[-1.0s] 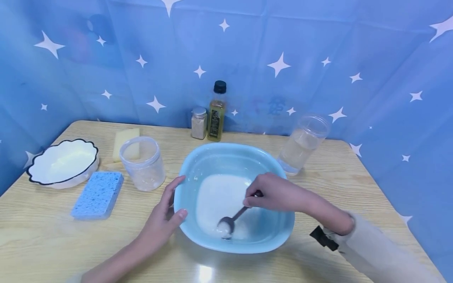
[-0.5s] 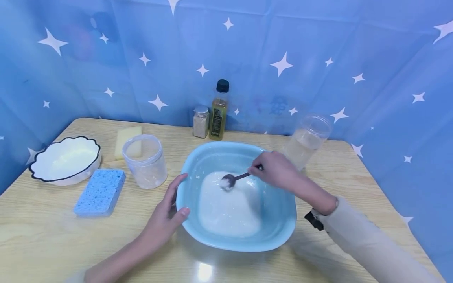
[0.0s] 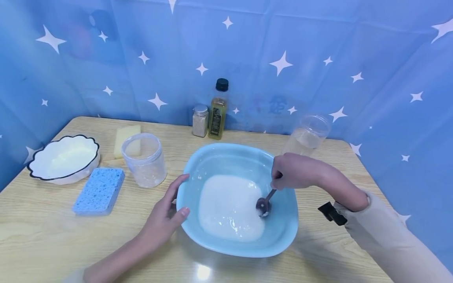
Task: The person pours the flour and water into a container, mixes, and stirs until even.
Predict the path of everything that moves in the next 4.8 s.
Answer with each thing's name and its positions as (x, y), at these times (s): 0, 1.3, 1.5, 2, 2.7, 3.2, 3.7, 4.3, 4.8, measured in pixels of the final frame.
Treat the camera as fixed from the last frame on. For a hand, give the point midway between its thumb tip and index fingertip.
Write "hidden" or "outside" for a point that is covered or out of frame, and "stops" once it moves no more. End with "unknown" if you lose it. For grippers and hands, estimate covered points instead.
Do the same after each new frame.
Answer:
dark metal spoon: (269, 197) (255, 180) (268, 197) (229, 213) (263, 200) (232, 208) (257, 203) (253, 194) (230, 209)
right hand: (285, 188) (271, 179) (284, 193) (250, 204) (280, 195) (255, 202) (278, 201) (272, 195) (252, 202)

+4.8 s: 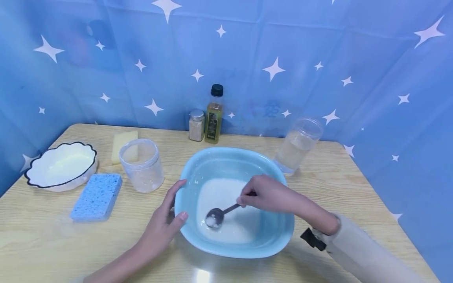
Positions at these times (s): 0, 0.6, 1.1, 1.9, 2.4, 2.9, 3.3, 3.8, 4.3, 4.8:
dark metal spoon: (226, 211) (258, 185) (243, 220) (252, 184) (236, 214) (251, 208) (246, 192) (239, 212) (239, 207) (241, 199)
right hand: (248, 203) (277, 184) (261, 208) (271, 182) (258, 206) (268, 202) (265, 192) (262, 209) (261, 212) (268, 208)

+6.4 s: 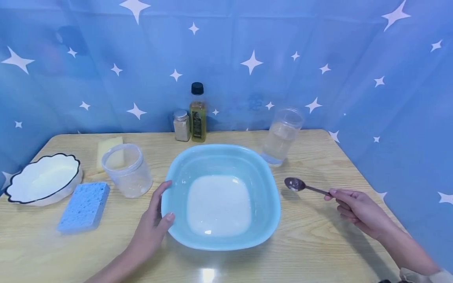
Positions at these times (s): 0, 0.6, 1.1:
dark metal spoon: (309, 188) (298, 192) (297, 196)
right hand: (336, 196) (321, 199) (321, 204)

